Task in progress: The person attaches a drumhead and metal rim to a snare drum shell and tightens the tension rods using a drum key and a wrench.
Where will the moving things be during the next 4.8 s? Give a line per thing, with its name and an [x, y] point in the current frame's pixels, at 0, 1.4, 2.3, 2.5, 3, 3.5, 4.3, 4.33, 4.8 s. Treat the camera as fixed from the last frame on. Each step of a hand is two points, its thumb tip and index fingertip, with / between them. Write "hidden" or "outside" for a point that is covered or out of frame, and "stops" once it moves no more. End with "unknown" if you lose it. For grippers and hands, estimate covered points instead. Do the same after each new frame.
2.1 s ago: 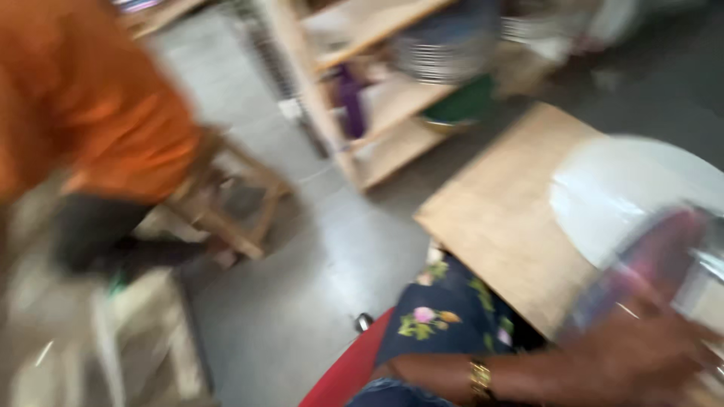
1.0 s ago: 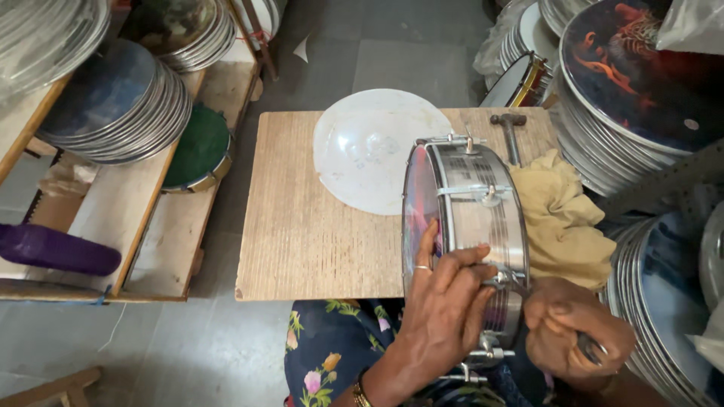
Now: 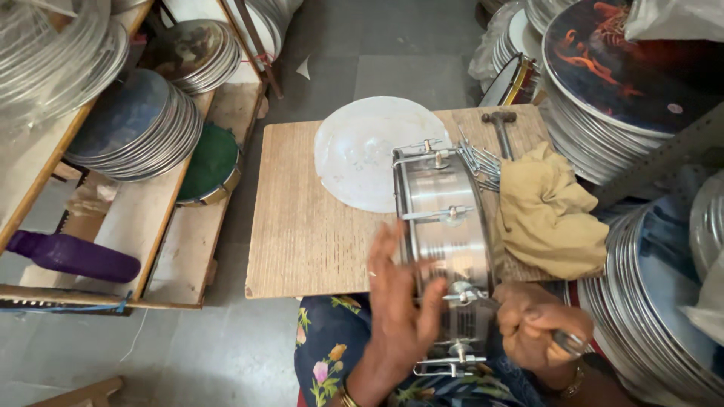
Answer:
chrome snare drum: [446, 256] [455, 266] [462, 268] [464, 261] [467, 252] [471, 260] [470, 246] [469, 246] [469, 257]
steel open-end wrench: [539, 324] [543, 279] [547, 263] [583, 298] [578, 325] [568, 279] [574, 298] [569, 288] [620, 317]
left hand: [443, 276]/[430, 250] [473, 297]/[468, 273] [485, 309]/[482, 289] [489, 311]/[486, 291] [501, 317]/[496, 290] [505, 320]/[502, 297] stops
right hand: [530, 317]/[540, 309] [535, 270]/[546, 247] [552, 241]/[548, 214] [588, 295]/[600, 279] [561, 316]/[574, 291] [571, 260]/[581, 240] [563, 275]/[582, 261] [562, 261]/[579, 248] [632, 306]/[630, 278]

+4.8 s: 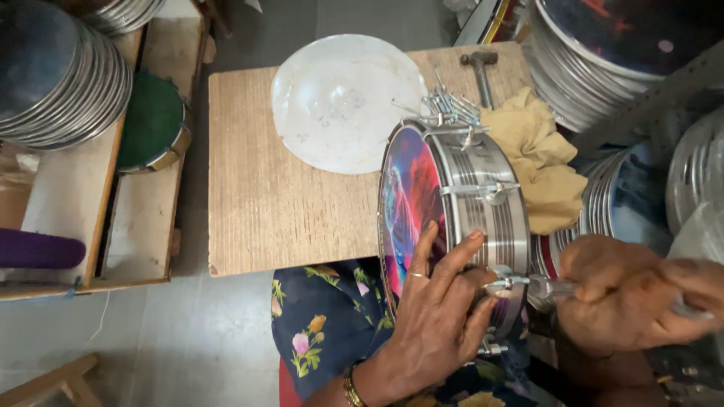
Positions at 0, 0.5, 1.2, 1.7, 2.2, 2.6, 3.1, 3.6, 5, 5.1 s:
chrome snare drum: [452, 232] [452, 228] [442, 227] [432, 251] [440, 263] [382, 280] [391, 287] [418, 242] [397, 218] [401, 222]
steel open-end wrench: [617, 297] [582, 333] [551, 252] [518, 223] [579, 277] hidden hidden hidden [487, 280] [482, 264]
left hand: [492, 301]/[488, 276] [493, 300]/[489, 278] [487, 305]/[484, 281] [486, 219]/[463, 169] [455, 219]/[444, 194] [343, 255]/[330, 223] [344, 280]/[342, 267] [402, 268]/[402, 261] [426, 258]/[415, 235] [427, 261]/[416, 236]
right hand: [631, 286]/[630, 254] [611, 354]/[574, 322] [551, 225]/[565, 212] [515, 200]/[520, 179] [600, 250]/[609, 223] [451, 231]/[448, 244] [430, 244]/[428, 255] [463, 203]/[450, 201] [472, 280]/[485, 268] [477, 259]/[485, 241]

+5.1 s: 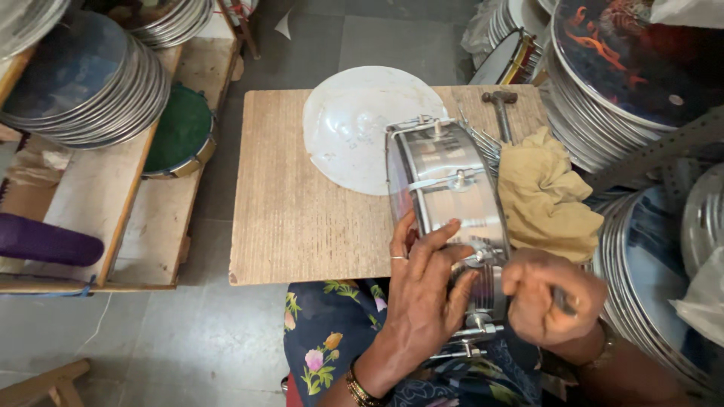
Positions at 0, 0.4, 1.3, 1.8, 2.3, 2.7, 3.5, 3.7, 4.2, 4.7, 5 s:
chrome snare drum: [449, 235] [453, 231] [456, 238] [456, 236] [460, 233] [458, 242] [475, 272] [467, 265] [459, 257] [459, 262] [464, 266]
steel open-end wrench: [529, 280] [525, 213] [523, 233] [545, 282] [535, 279] [533, 273] [560, 282] [542, 283] [545, 277] [526, 222] [546, 218]
left hand: [472, 275]/[465, 249] [470, 248]/[467, 231] [470, 282]/[470, 271] [471, 279]/[474, 267] [481, 288]/[477, 267] [482, 291]/[475, 268] [466, 270]/[461, 255] [463, 271]/[458, 257] [473, 276]/[458, 260] [473, 277]/[457, 255] [470, 270]/[459, 254]
right hand: [523, 276]/[535, 258] [527, 201]/[531, 176] [522, 196]/[520, 170] [545, 272]/[564, 259] [528, 273]/[541, 248] [524, 260]/[536, 236] [561, 284]/[591, 267] [525, 292]/[549, 277] [557, 301]/[542, 283] [514, 212]/[518, 185] [544, 216]/[543, 188]

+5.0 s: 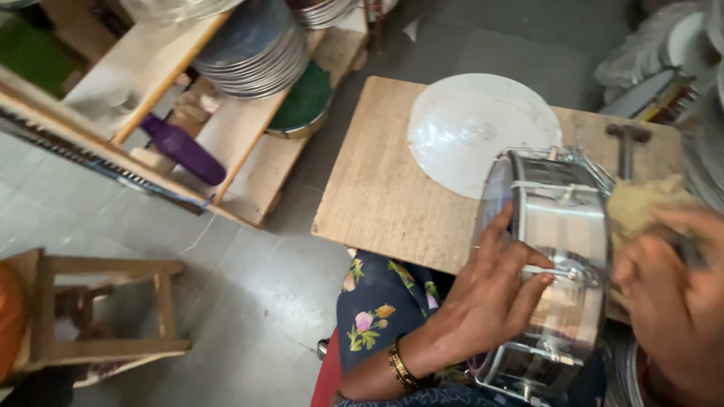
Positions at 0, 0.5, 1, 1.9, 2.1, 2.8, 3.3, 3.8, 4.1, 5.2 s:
chrome snare drum: [543, 276] [538, 263] [538, 259] [546, 271] [538, 259] [541, 252] [553, 270] [568, 265] [543, 249] [576, 277]
steel open-end wrench: [650, 258] [613, 303] [621, 260] [597, 317] [592, 307] [617, 280] [693, 338] [625, 319] [614, 294] [667, 268]
left hand: [549, 281]/[541, 263] [544, 279]/[536, 260] [537, 283]/[538, 269] [540, 287]/[552, 277] [539, 289]/[552, 277] [540, 288]/[558, 277] [539, 284]/[551, 268] [562, 301]/[577, 287] [550, 297]/[561, 287] [559, 275]/[561, 250]
right hand: [648, 254]/[655, 226] [589, 301]/[612, 270] [609, 229]/[619, 202] [600, 324]/[595, 295] [599, 303]/[591, 276] [617, 240]/[609, 229] [658, 325]/[707, 290] [604, 299]/[627, 283] [588, 269]/[599, 249] [685, 237]/[679, 214]

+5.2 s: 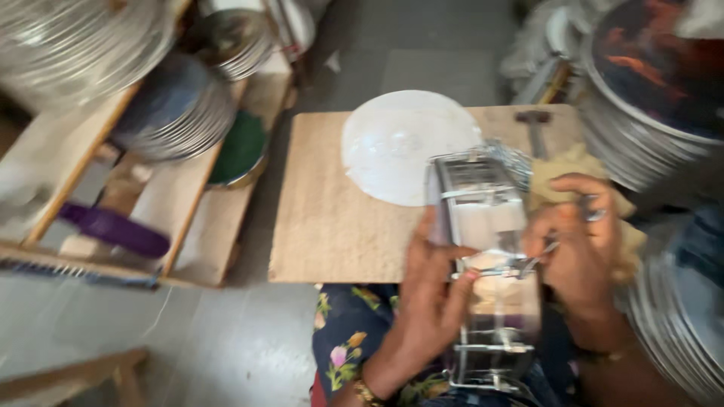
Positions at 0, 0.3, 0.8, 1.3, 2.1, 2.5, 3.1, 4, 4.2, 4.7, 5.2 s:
chrome snare drum: [484, 269] [495, 272] [475, 271] [472, 261] [467, 242] [470, 229] [477, 234] [453, 221] [466, 226] [473, 229] [466, 230]
steel open-end wrench: [557, 240] [519, 250] hidden hidden hidden hidden [616, 267] hidden hidden [579, 271] [547, 272]
left hand: [471, 271]/[466, 247] [484, 221]/[473, 179] [442, 223]/[450, 205] unknown
right hand: [560, 209]/[554, 189] [519, 248]/[527, 213] [591, 237]/[584, 217] [491, 268]/[479, 267] [492, 245]/[473, 247] [509, 246]/[507, 244] [639, 259]/[654, 233] [495, 244]/[493, 234] [496, 227]/[497, 211] [581, 271]/[597, 263] [539, 280]/[554, 264]

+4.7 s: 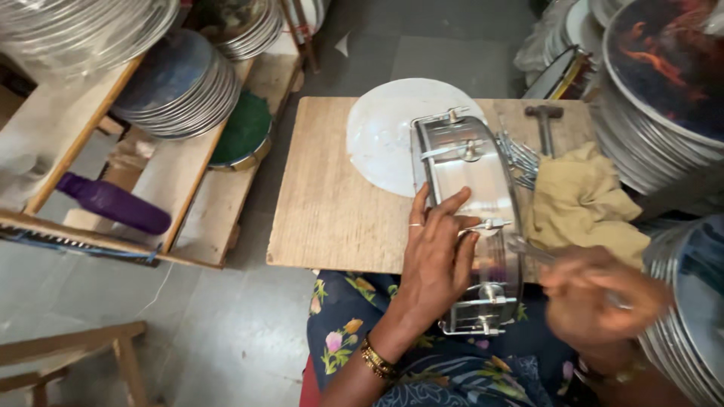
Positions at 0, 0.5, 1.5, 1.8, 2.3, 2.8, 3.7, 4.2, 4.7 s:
chrome snare drum: [468, 224] [461, 224] [474, 243] [478, 258] stops
steel open-end wrench: [571, 271] [539, 270] [555, 309] [620, 337] [562, 290] [539, 285] [538, 288] [523, 219] [549, 305]
left hand: [475, 232]/[473, 222] [476, 246]/[473, 231] [470, 239]/[448, 189] [469, 245]/[463, 224] [467, 261]/[464, 248] [472, 268]/[466, 245] [474, 274]/[470, 252] stops
right hand: [573, 271]/[589, 264] [531, 278]/[547, 263] [538, 313]/[542, 304] [603, 355]/[623, 335] [554, 285]/[574, 275] [517, 297]/[530, 276] [521, 294]/[539, 289] [504, 186]/[497, 181] [554, 334]/[572, 326]

